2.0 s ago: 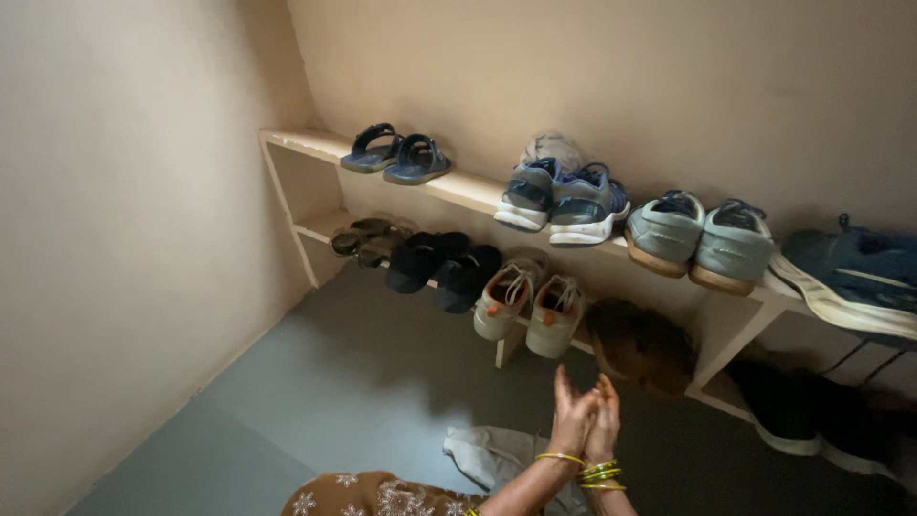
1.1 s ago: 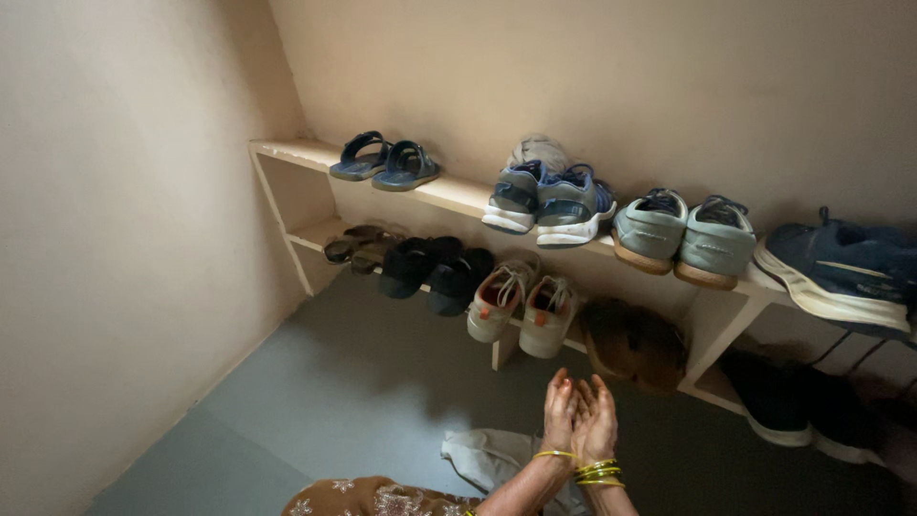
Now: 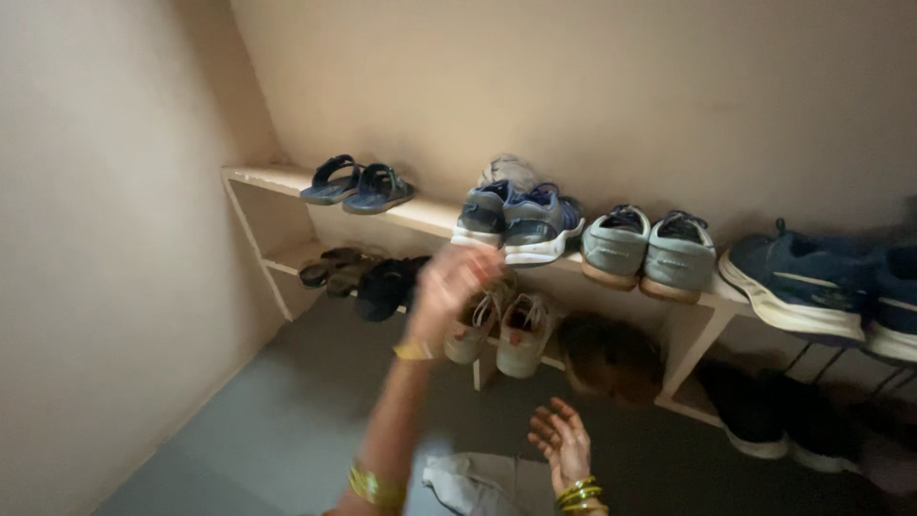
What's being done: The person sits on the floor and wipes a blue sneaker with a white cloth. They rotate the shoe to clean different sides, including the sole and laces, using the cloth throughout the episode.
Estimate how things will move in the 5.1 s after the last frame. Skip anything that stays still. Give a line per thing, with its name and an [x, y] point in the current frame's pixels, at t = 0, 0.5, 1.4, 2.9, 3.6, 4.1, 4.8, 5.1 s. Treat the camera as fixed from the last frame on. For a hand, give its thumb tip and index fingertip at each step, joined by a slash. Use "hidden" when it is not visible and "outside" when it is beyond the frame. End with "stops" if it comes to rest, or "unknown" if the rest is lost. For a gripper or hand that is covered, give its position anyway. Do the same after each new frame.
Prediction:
white cloth: [506, 171] [506, 171] [369, 217] [546, 437] [519, 410] [579, 464] [596, 455] [588, 455]
ragged off-white cloth: hidden hidden hidden [580, 513] [585, 508] [627, 471] [692, 414] [692, 414]
left hand: [474, 273]/[485, 265] [488, 172]/[480, 148] [355, 186]/[356, 179] [521, 409]/[527, 412] [501, 387]/[514, 381] [573, 473]/[585, 467] [582, 436]/[596, 422] [510, 294]/[514, 280]
right hand: [557, 414]/[554, 400] [549, 422]/[542, 420] [537, 410]/[530, 398] [566, 471]/[574, 448] [604, 428]/[592, 421] [578, 469]/[597, 426] [592, 445]/[595, 411] [608, 434]/[610, 419]

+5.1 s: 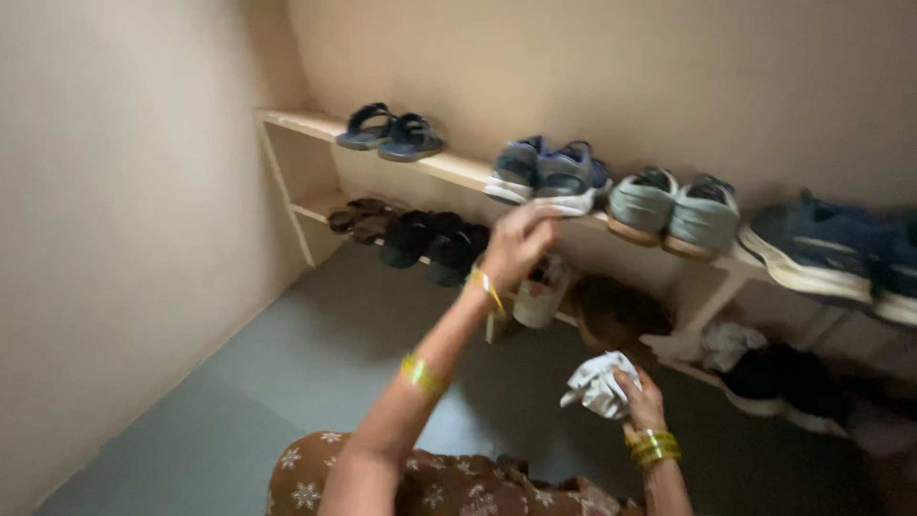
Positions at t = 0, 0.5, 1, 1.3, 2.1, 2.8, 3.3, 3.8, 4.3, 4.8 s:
blue sneaker with white sole: [516, 171] [510, 166] [491, 341] [521, 372] [479, 381] [509, 364] [498, 440] [514, 367] [501, 383] [494, 393]
white cloth: [600, 384] [584, 399] [529, 340] [603, 341] [491, 339] [522, 415] [544, 409] [529, 405] [527, 348] [506, 359]
left hand: [549, 231]/[553, 219] [500, 127]/[495, 145] [482, 303]/[460, 324] [510, 346]/[495, 362] [465, 318]/[473, 321] [497, 326]/[498, 338] [527, 412]/[529, 390] [498, 348]/[512, 360] [519, 391]/[515, 402] [528, 428]/[533, 417]
right hand: [617, 373]/[618, 362] [601, 375]/[593, 373] [547, 354]/[549, 337] [599, 352]/[588, 328] [488, 376]/[477, 369] [528, 419]/[522, 396] [525, 413]/[519, 385] [492, 427]/[489, 419] [540, 380]/[519, 361] [545, 382]/[521, 369]

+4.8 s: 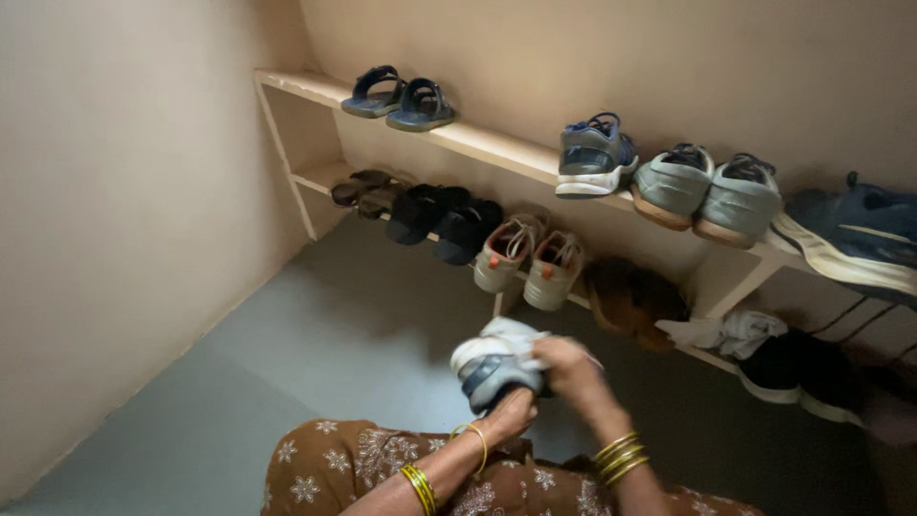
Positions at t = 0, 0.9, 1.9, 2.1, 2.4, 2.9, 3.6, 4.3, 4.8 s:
blue sneaker with white sole: [499, 368] [492, 311] [503, 346] [506, 356] [505, 363] [505, 363] [514, 346] [480, 297] [509, 338]
white cloth: [516, 337] [512, 357] [540, 335] [563, 329] [504, 355] [491, 326] [563, 317] [474, 422] [565, 335]
left hand: [533, 404]/[538, 393] [484, 328]/[485, 327] [502, 333]/[510, 329] [542, 370]/[538, 364] [542, 384]/[545, 366] [541, 386]/[546, 364] [516, 336]/[525, 330] [461, 296]/[471, 291] [513, 350]/[512, 334]
right hand: [556, 361]/[532, 348] [522, 373]/[516, 353] [552, 336]/[542, 325] [574, 338]/[565, 314] [521, 368]/[502, 353] [506, 358]/[482, 346] [570, 347]/[556, 327] [480, 428]/[470, 412] [569, 339]/[559, 322]

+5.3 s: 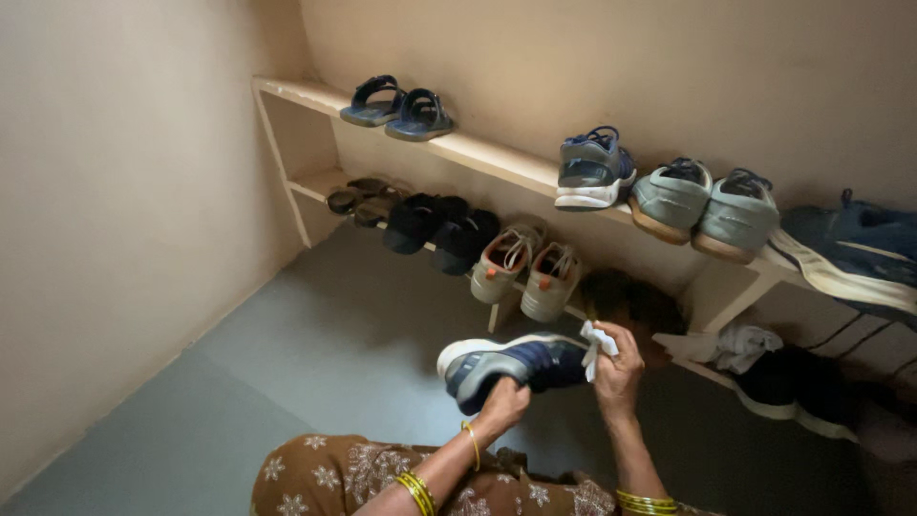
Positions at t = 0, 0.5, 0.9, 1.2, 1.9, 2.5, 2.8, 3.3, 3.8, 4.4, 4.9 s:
blue sneaker with white sole: [510, 368] [513, 368] [498, 344] [508, 334] [480, 315] [504, 357] [498, 369] [508, 369] [519, 352] [548, 340] [538, 328]
white cloth: [596, 345] [585, 355] [524, 354] [549, 332] [504, 373] [558, 338] [557, 342] [551, 357] [608, 343] [568, 393] [553, 349]
left hand: [522, 390]/[527, 383] [523, 395]/[525, 398] [508, 352]/[510, 346] [502, 340]/[508, 327] [471, 319]/[476, 317] [516, 365]/[512, 357] [524, 390]/[524, 384] [528, 405]/[543, 383] [523, 359]/[528, 340] [550, 386]/[537, 367] [530, 360]/[536, 349]
right hand: [596, 347]/[587, 323] [595, 360]/[579, 343] [533, 376]/[514, 357] [547, 351]/[537, 329] [504, 382]/[499, 369] [567, 353]/[559, 336] [562, 361]/[549, 341] [573, 369]/[552, 353] [614, 360]/[600, 333] [571, 338]/[572, 332] [536, 387]/[531, 367]

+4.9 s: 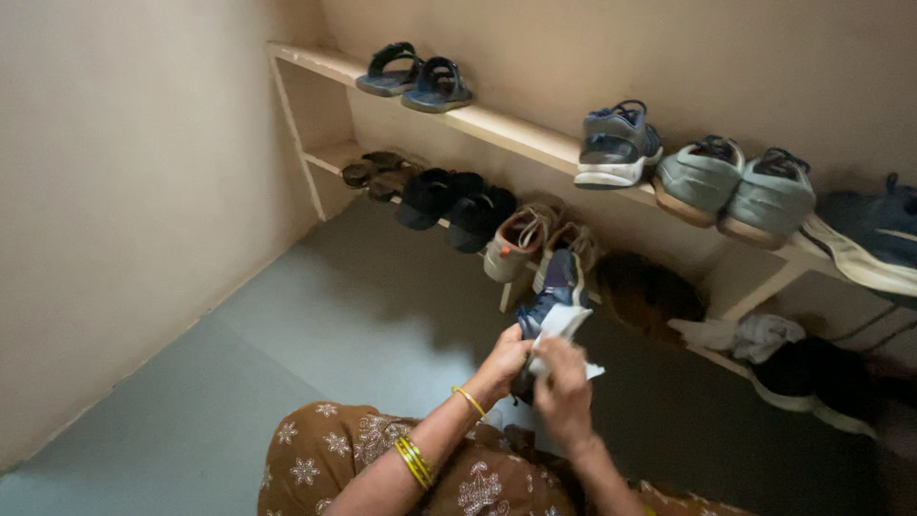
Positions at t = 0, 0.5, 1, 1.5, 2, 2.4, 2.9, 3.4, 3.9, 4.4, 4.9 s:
blue sneaker with white sole: [549, 308] [522, 333] [531, 299] [576, 329] [579, 315] [530, 315] [523, 344] [528, 328] [513, 316] [506, 291] [513, 294]
white cloth: [563, 330] [600, 337] [609, 416] [628, 387] [586, 289] [538, 275] [542, 270] [588, 256] [561, 246] [538, 284] [538, 312]
left hand: [540, 341]/[546, 330] [514, 321]/[518, 317] [526, 332]/[532, 308] [568, 332]/[579, 328] [561, 302]/[574, 297] [570, 325]/[570, 307] [563, 365]/[570, 350] [554, 335]/[553, 326] [532, 322]/[533, 302] [497, 307]/[502, 294] [481, 295]/[501, 287]
right hand: [545, 368]/[540, 348] [600, 351]/[585, 338] [640, 423]/[629, 395] [643, 424]/[634, 408] [610, 323]/[594, 303] [555, 294]/[545, 281] [570, 285]/[557, 274] [595, 285]/[583, 264] [573, 286]/[553, 262] [546, 302]/[540, 275] [546, 340]/[536, 318]

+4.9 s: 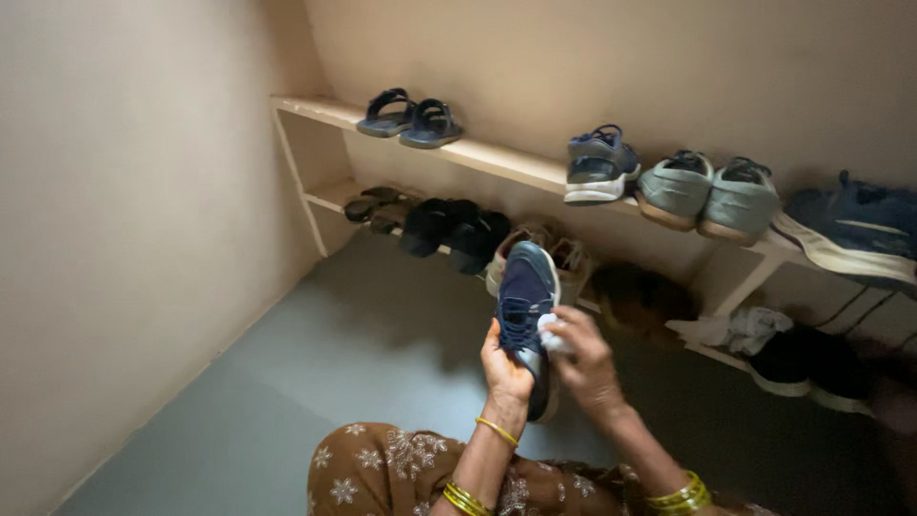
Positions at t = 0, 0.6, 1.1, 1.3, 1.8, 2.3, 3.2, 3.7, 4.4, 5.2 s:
blue sneaker with white sole: [526, 318] [555, 345] [553, 362] [552, 373] [582, 402] [545, 376] [536, 335] [515, 321] [557, 350] [542, 330]
white cloth: [552, 333] [631, 289] [620, 298] [574, 332] [565, 330] [608, 337] [571, 307] [565, 361] [568, 335] [541, 369]
left hand: [495, 321]/[514, 312] [550, 346]/[555, 339] [590, 377]/[584, 359] [603, 404]/[605, 386] [592, 437]/[603, 427] [567, 391]/[563, 401] [516, 343]/[528, 333] [495, 329]/[508, 320] [552, 365]/[559, 356] [510, 328]/[536, 329]
right hand: [562, 359]/[550, 338] [629, 299]/[623, 286] [636, 312]/[621, 294] [578, 361]/[560, 348] [583, 341]/[569, 339] [624, 356]/[603, 342] [586, 326]/[580, 302] [580, 368]/[574, 348] [579, 355]/[562, 340] [552, 393]/[538, 376]

